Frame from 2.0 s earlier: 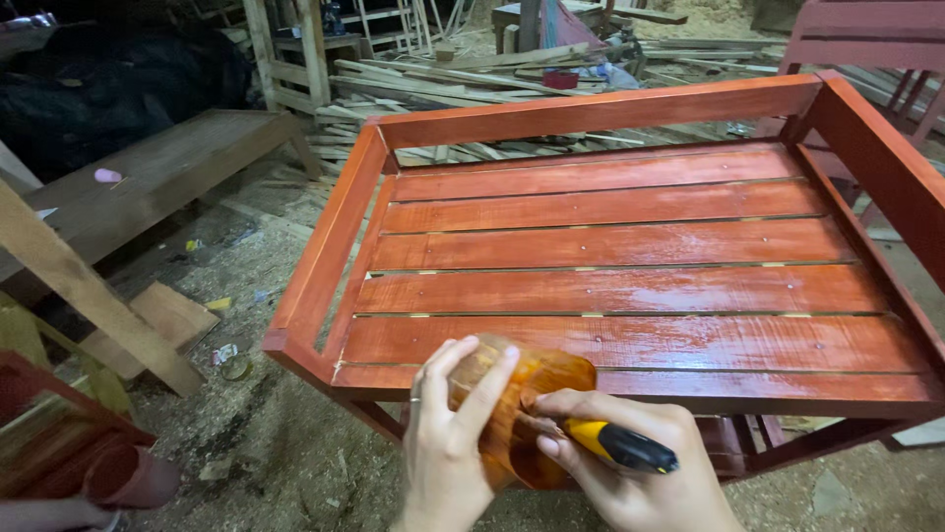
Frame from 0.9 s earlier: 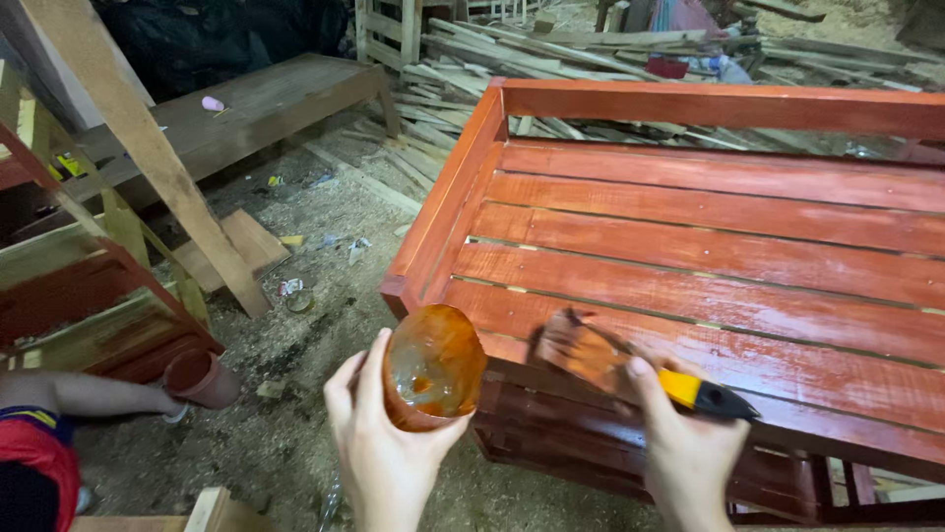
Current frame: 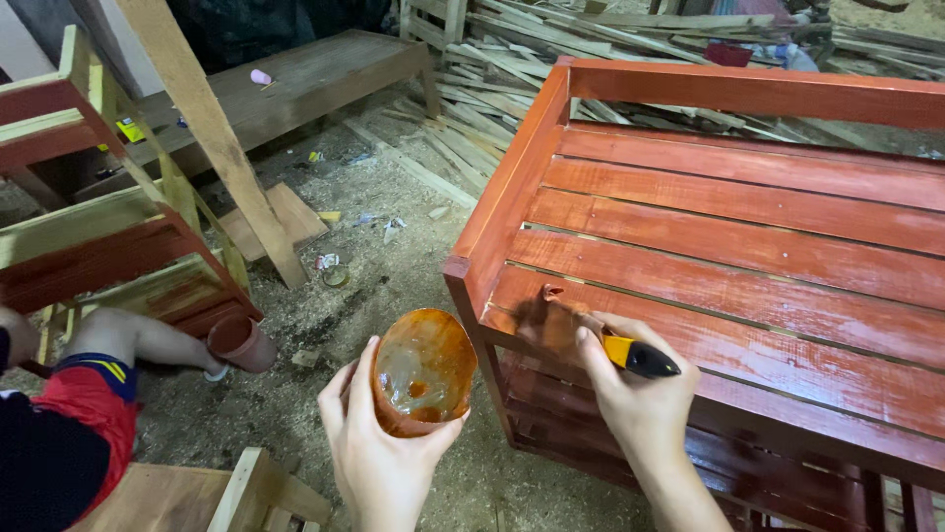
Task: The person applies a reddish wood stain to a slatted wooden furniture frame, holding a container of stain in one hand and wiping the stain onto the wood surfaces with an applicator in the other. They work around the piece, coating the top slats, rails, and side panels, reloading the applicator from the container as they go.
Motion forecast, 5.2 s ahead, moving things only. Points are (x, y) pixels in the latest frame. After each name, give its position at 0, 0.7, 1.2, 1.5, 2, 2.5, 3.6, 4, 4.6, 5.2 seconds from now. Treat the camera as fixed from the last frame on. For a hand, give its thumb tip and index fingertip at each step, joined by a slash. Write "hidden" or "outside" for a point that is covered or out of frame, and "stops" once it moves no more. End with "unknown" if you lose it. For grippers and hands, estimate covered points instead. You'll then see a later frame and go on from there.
orange-stained plastic cup: (424, 374) (492, 369) (560, 334) (596, 343) (723, 322) (786, 341) outside outside outside outside
cloth-wrapped brush with yellow and black handle: (591, 337) (567, 315) (920, 424) (743, 357) outside outside outside outside outside outside
left hand: (461, 415)/(370, 342) (523, 409)/(441, 332) (592, 377)/(519, 296) (627, 389)/(559, 305) (751, 371)/(690, 281) (810, 391)/(757, 295) outside outside outside outside
right hand: (578, 332)/(584, 315) (561, 317)/(568, 301) (902, 418)/(917, 415) (743, 359)/(753, 348) outside outside outside outside outside outside

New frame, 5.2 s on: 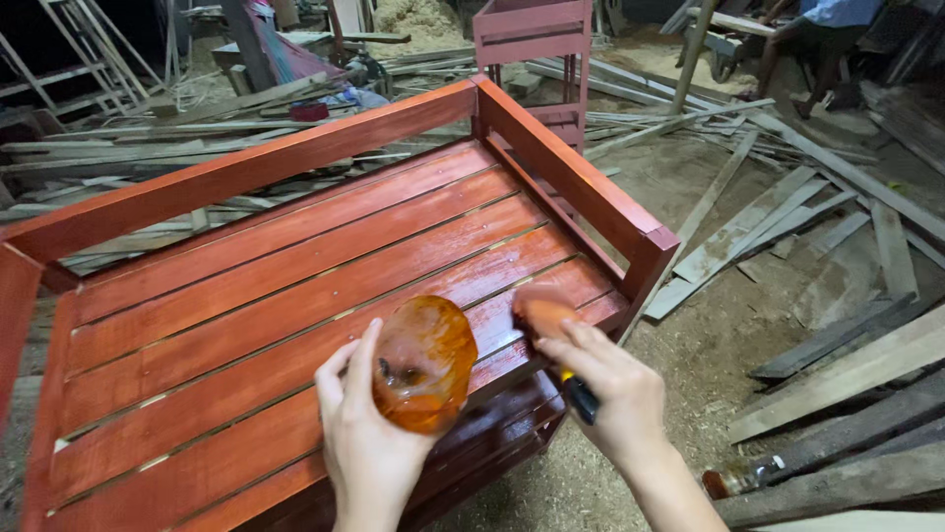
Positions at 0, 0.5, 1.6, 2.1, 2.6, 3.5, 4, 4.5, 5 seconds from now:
orange-stained plastic cup: (424, 365) (401, 473) (650, 373) (831, 347) (863, 304) (604, 175) (542, 157) (542, 134) (537, 135)
cloth-wrapped brush with yellow and black handle: (557, 352) (618, 403) (775, 363) outside outside (706, 96) (674, 119) (671, 136) (663, 145)
left hand: (455, 399)/(371, 323) (441, 518)/(335, 417) (671, 414)/(601, 312) (823, 375)/(802, 292) (875, 332)/(831, 251) (633, 216)/(558, 138) (575, 195)/(495, 120) (570, 174)/(498, 97) (569, 176)/(492, 101)
right hand: (566, 367)/(552, 340) (611, 415)/(608, 390) (766, 374)/(770, 334) outside/(937, 313) outside/(919, 252) (718, 79)/(699, 81) (691, 99)/(672, 99) (689, 112)/(670, 112) (682, 124)/(662, 120)

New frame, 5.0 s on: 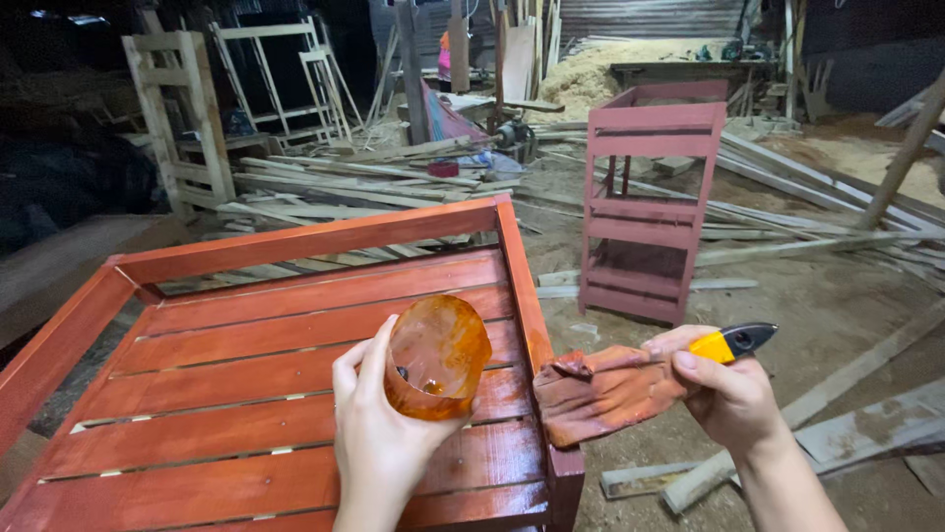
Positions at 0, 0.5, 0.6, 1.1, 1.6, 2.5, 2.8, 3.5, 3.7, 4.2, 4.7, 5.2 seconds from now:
orange-stained plastic cup: (437, 358) (441, 345) (438, 345) (433, 334) (436, 330) (390, 359) (389, 385) (369, 443) (367, 430) (404, 309) (491, 232) (549, 170)
cloth-wrapped brush with yellow and black handle: (654, 375) (579, 219) (589, 235) (566, 221) (513, 167) (576, 388) (617, 490) (593, 396) (574, 342) (538, 203) (523, 121) (513, 131)
left hand: (468, 412)/(389, 316) (471, 388)/(394, 300) (467, 389)/(394, 301) (464, 373)/(390, 292) (465, 368)/(392, 287) (427, 401)/(343, 324) (424, 434)/(345, 344) (402, 506)/(324, 396) (400, 491)/(323, 378) (441, 346)/(371, 277) (539, 253)/(457, 220) (589, 191)/(508, 148)
right hand: (684, 357)/(661, 343) (580, 209)/(572, 198) (591, 230)/(582, 217) (564, 225)/(556, 208) (506, 175)/(498, 155) (579, 409)/(556, 381) (630, 512)/(589, 477) (601, 388)/(598, 367) (576, 330)/(575, 316) (535, 189)/(534, 187) (519, 114)/(517, 112) (513, 124)/(510, 120)

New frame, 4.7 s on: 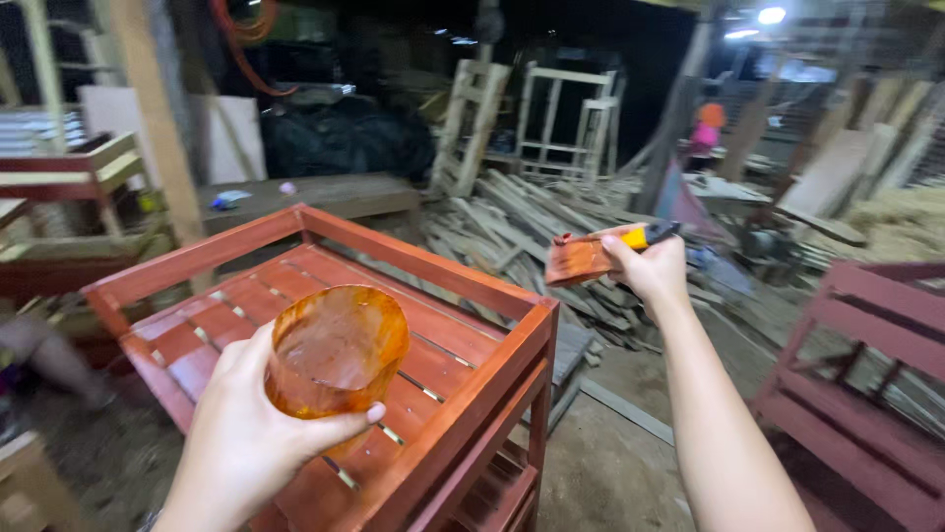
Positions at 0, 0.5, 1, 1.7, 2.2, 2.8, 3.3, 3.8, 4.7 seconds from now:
orange-stained plastic cup: (337, 358) (434, 328) (428, 338) (382, 298) (462, 354) (427, 516) outside outside outside
cloth-wrapped brush with yellow and black handle: (608, 250) (584, 255) (612, 260) (550, 327) (566, 315) (515, 372) (404, 496) outside outside
left hand: (377, 414)/(316, 324) (479, 383)/(394, 279) (470, 388)/(395, 288) (427, 348)/(345, 258) (518, 389)/(429, 334) (492, 517)/(380, 503) outside outside outside
right hand: (604, 239)/(607, 237) (586, 247)/(589, 242) (608, 257)/(614, 247) (542, 329)/(552, 311) (566, 323)/(567, 307) (510, 376)/(513, 362) (400, 510)/(391, 489) outside/(424, 527) outside

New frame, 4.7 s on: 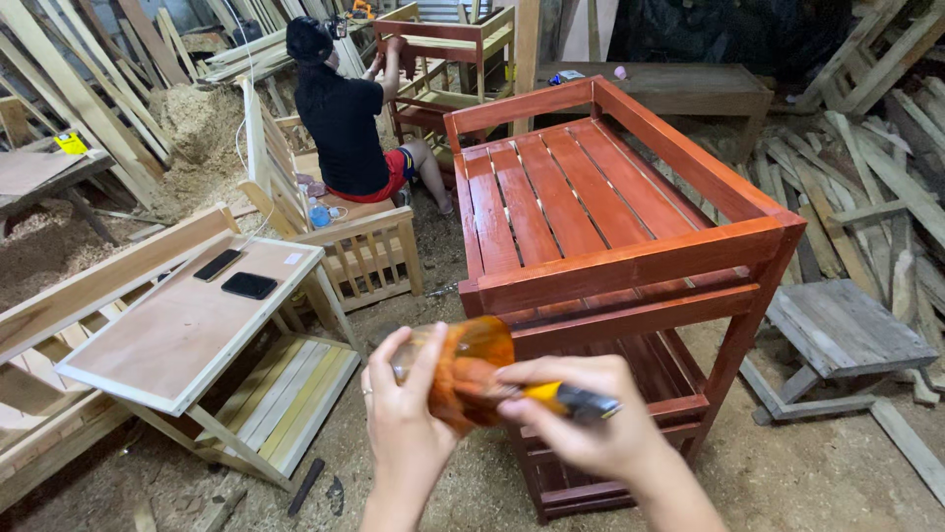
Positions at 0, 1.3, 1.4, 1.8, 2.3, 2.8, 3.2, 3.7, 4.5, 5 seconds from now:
orange-stained plastic cup: (470, 372) (409, 381) (401, 383) (398, 373) (437, 369) (482, 320) (511, 314) (452, 327) (511, 338) (598, 360)
cloth-wrapped brush with yellow and black handle: (529, 390) (567, 362) (506, 382) (635, 348) (591, 347) (765, 301) (882, 306) (583, 351) (825, 303) (882, 361)
left hand: (474, 410)/(437, 330) (447, 413)/(373, 365) (441, 414)/(367, 367) (436, 408)/(366, 357) (478, 410)/(404, 344) (526, 354)/(450, 295) (553, 351)/(480, 291) (504, 362)/(427, 310) (557, 377)/(477, 310) (622, 397)/(558, 318)
right hand: (511, 410)/(504, 377) (563, 366)/(567, 350) (509, 382)/(510, 362) (630, 349)/(641, 333) (592, 355)/(588, 334) (760, 304)/(777, 289) (873, 303)/(891, 302) (580, 371)/(580, 338) (821, 305)/(841, 297) (883, 362)/(907, 353)

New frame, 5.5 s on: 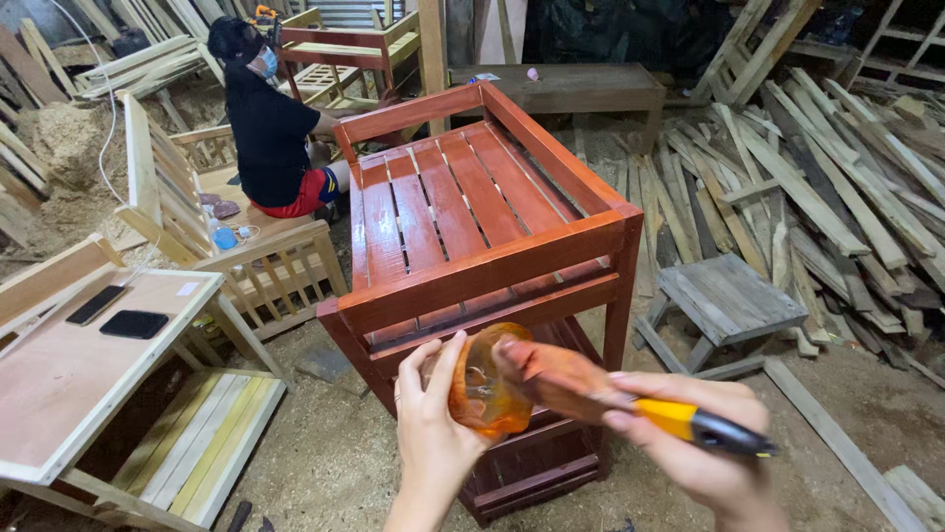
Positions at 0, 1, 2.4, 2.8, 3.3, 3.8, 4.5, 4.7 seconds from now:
orange-stained plastic cup: (489, 383) (473, 406) (456, 395) (404, 430) (327, 464) (354, 440) (405, 404) (415, 401)
cloth-wrapped brush with yellow and black handle: (628, 399) (553, 399) (611, 339) (531, 359) (398, 426) (598, 351) (579, 354) (663, 335)
left hand: (511, 421)/(459, 337) (491, 446)/(443, 366) (485, 427)/(423, 379) (436, 457)/(367, 417) (366, 481)/(294, 459) (389, 463)/(319, 432) (440, 439)/(372, 383) (448, 438)/(379, 382)
right hand: (618, 413)/(623, 373) (541, 417)/(538, 382) (601, 338)/(623, 314) (519, 356)/(526, 340) (398, 437)/(386, 409) (586, 347)/(596, 328) (573, 353)/(575, 337) (649, 335)/(661, 317)

